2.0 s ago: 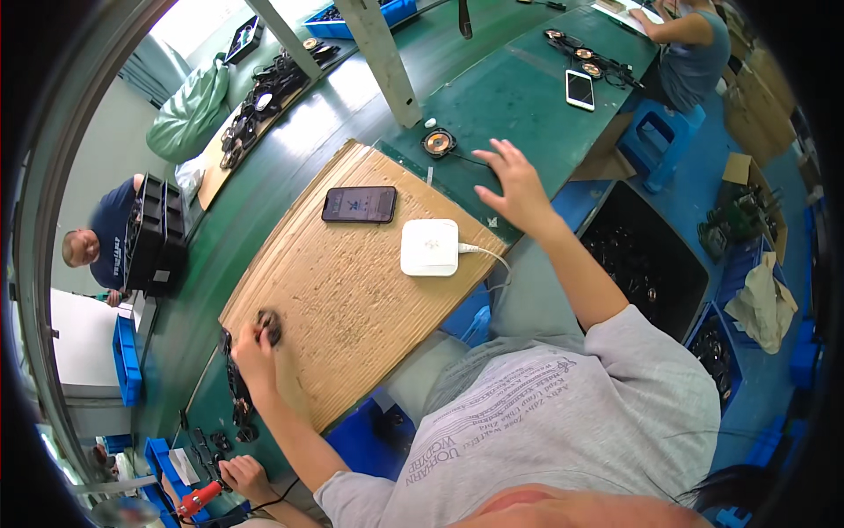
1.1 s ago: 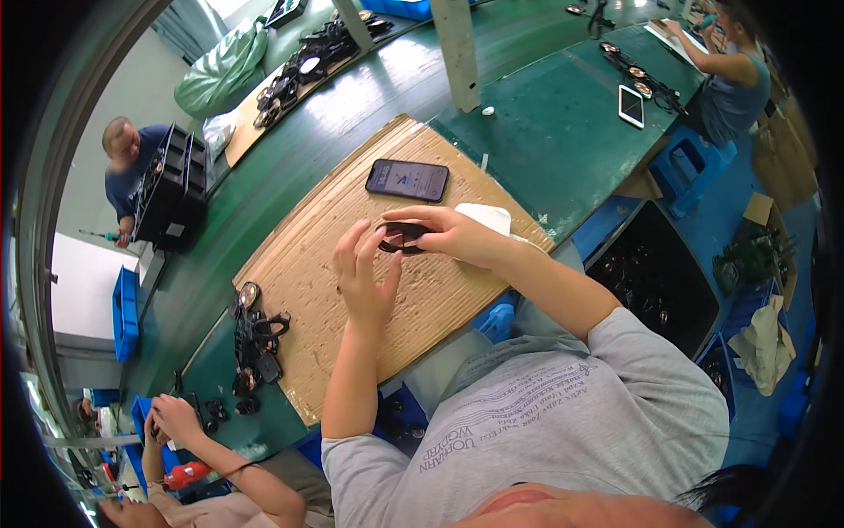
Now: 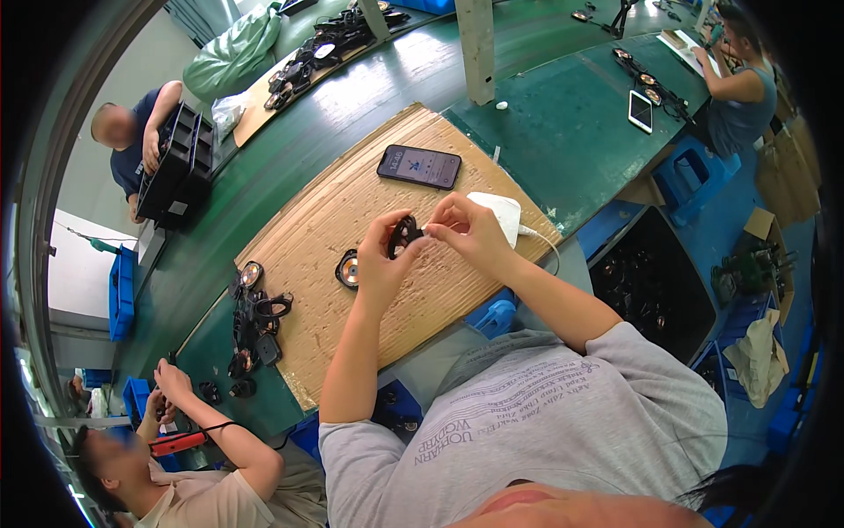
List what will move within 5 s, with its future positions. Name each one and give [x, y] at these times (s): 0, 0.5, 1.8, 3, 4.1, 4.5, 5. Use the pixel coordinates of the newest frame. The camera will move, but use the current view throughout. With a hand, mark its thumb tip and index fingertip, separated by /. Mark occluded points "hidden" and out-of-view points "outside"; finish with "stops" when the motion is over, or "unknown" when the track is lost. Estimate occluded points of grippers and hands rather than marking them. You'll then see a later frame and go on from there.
black smartphone: [419, 166] [419, 166] [419, 166] [397, 159] [380, 210] stops
white square power adapter: [496, 216] [478, 225] [462, 236] [465, 243] stops
black wireless charger with cable: [351, 269] [350, 271] [350, 281] [363, 235] [387, 252] stops
left hand: [416, 241]/[402, 217] [418, 245]/[401, 215] [430, 258]/[418, 216] [355, 220]/[349, 206] [333, 207]/[369, 188] [334, 207]/[370, 189] unknown
right hand: [431, 235]/[431, 224] [466, 236]/[463, 208] [462, 264]/[451, 223] [407, 186]/[399, 147] [407, 224]/[375, 178] [414, 229]/[378, 180] unknown

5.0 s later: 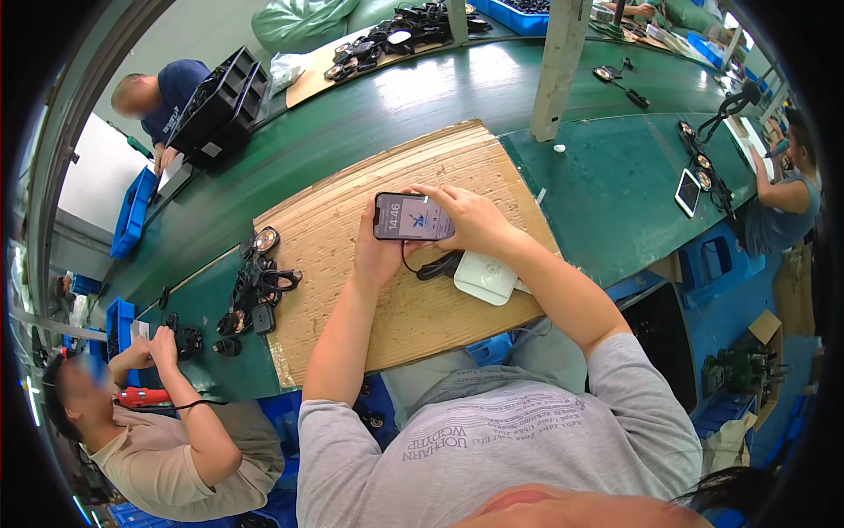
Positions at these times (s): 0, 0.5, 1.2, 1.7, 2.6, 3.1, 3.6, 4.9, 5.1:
black smartphone: [414, 216] [414, 216] [414, 216] [414, 218] [462, 179] stops
white square power adapter: [485, 276] [485, 276] [485, 276] [485, 276] [485, 276] [511, 266] stops
black wireless charger with cable: [406, 257] [406, 257] [406, 257] [407, 259] [373, 238] [350, 221] [243, 339] stops
black wireless charger with cable: hidden hidden hidden hidden hidden hidden hidden [584, 112] [577, 157]
black square wireless charger with cable: hidden hidden hidden hidden hidden hidden hidden [607, 135] [605, 178]

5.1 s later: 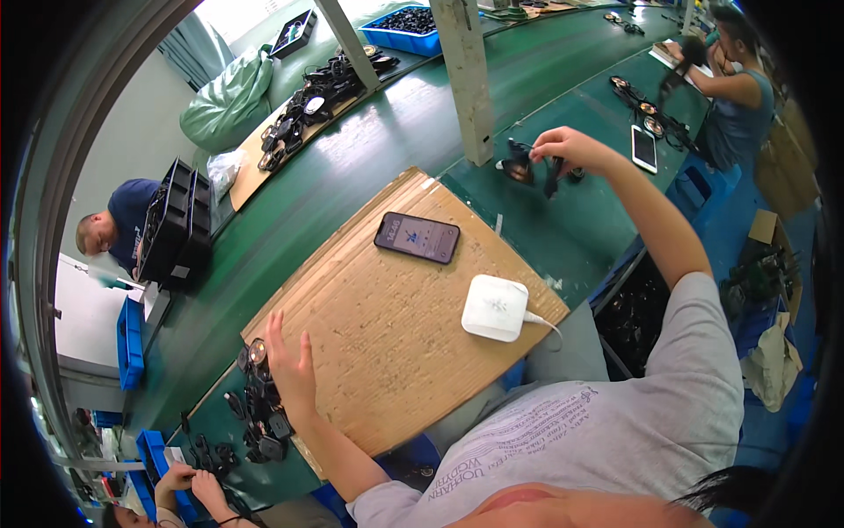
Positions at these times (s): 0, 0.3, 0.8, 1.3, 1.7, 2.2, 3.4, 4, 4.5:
black smartphone: [417, 238] [417, 238] [417, 238] [417, 238] [417, 238] [417, 238] [383, 249] [375, 284] [376, 289]
white square power adapter: [494, 308] [494, 308] [487, 317] [463, 320] [454, 323] [443, 342] [452, 337] stops
black wireless charger with cable: [518, 168] [459, 278] [338, 348] [341, 346] [341, 347] [342, 348] [368, 289] [391, 320] [394, 324]
black square wireless charger with cable: [554, 176] [521, 215] stops
left hand: [305, 336]/[281, 314] [371, 323]/[369, 318] [410, 324]/[411, 310] [415, 331]/[412, 320] [415, 343]/[413, 336] [418, 354]/[417, 352] [334, 289]/[341, 276] [333, 290]/[354, 274] [327, 290]/[363, 262]
right hand: [535, 149]/[534, 157] [431, 251]/[426, 256] [469, 306]/[454, 291] [474, 343]/[450, 304] [461, 347]/[442, 315] [461, 360]/[427, 342] [409, 271]/[395, 234] [402, 298]/[369, 258] [405, 303]/[365, 260]

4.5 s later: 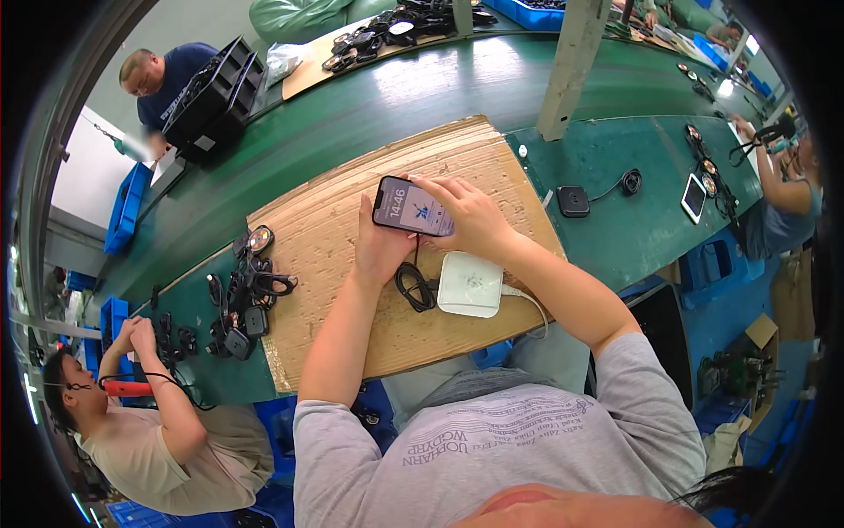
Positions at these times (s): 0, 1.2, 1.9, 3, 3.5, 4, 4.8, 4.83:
black smartphone: [414, 209] hidden [418, 208] [419, 211] [443, 185] stops
white square power adapter: [470, 284] [470, 284] [470, 284] [470, 284] [470, 284] [459, 287] [506, 281] [506, 281]
black wireless charger with cable: [415, 251] [416, 252] [416, 251] [396, 236] [380, 227] [377, 232] [322, 230] [310, 235]
left hand: [363, 193]/[409, 180] [372, 191]/[413, 182] [372, 192]/[412, 183] [374, 198]/[396, 190] [425, 280]/[427, 272] [421, 293]/[425, 279] [273, 218]/[264, 216] [249, 224]/[240, 223]

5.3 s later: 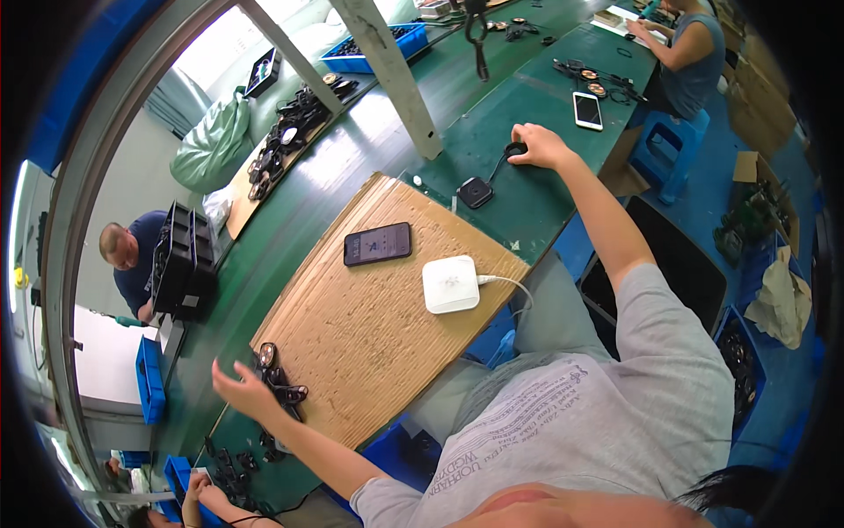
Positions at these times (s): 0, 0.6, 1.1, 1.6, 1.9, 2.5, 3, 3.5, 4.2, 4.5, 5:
white square power adapter: [451, 284] [451, 284] [451, 284] [451, 284] [451, 284] [451, 284] [451, 284] [451, 284] [427, 275] [421, 283] [417, 293]
black square wireless charger with cable: [475, 193] [316, 267] [317, 306] [313, 307] [311, 308] [320, 318] [316, 327] [317, 325] [326, 332] stops
left hand: [237, 364]/[218, 360] [342, 308]/[330, 295] [368, 298]/[349, 276] [363, 297]/[348, 283] [370, 297]/[362, 288] [387, 299]/[385, 292] [370, 296]/[362, 289] [381, 295]/[372, 289] [400, 308]/[395, 307] [403, 315]/[398, 314] [408, 313]/[404, 310]
right hand: [515, 158]/[514, 141] [344, 242]/[324, 224] [387, 291]/[353, 274] [379, 283]/[365, 263] [375, 285]/[364, 266] [379, 292]/[367, 276] [371, 281]/[372, 274] [384, 288]/[371, 276] [451, 298]/[418, 261] [447, 298]/[409, 271] [444, 306]/[404, 281]

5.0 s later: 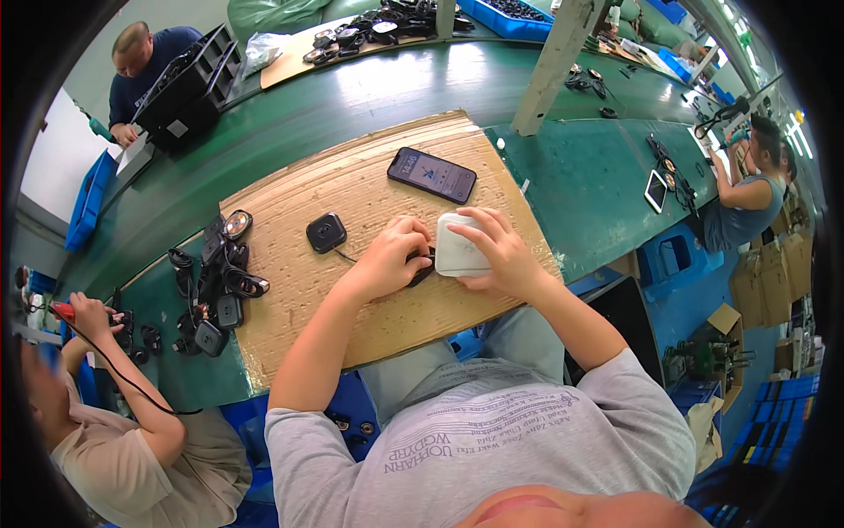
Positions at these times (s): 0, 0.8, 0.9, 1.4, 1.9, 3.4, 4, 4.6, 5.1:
black smartphone: [431, 174] [423, 175] [423, 174] [393, 201] [388, 212] [389, 196] [380, 205] stops
black square wireless charger with cable: [326, 232] [358, 213] [352, 203] [378, 251] [379, 255] [377, 232] [367, 248] stops
left hand: [427, 259]/[425, 253] [366, 208]/[358, 185] [361, 201]/[353, 179] [356, 205]/[375, 196] [358, 201]/[389, 197] [331, 192]/[380, 183] [353, 209]/[373, 194] [330, 191]/[368, 179] [331, 190]/[369, 179]
right hand: [466, 272]/[453, 226] [416, 194]/[416, 158] [422, 200]/[419, 164] [403, 217]/[391, 172] [410, 238]/[385, 178] [412, 238]/[396, 167] [407, 237]/[386, 170] [407, 243]/[385, 174] [405, 245]/[387, 177]

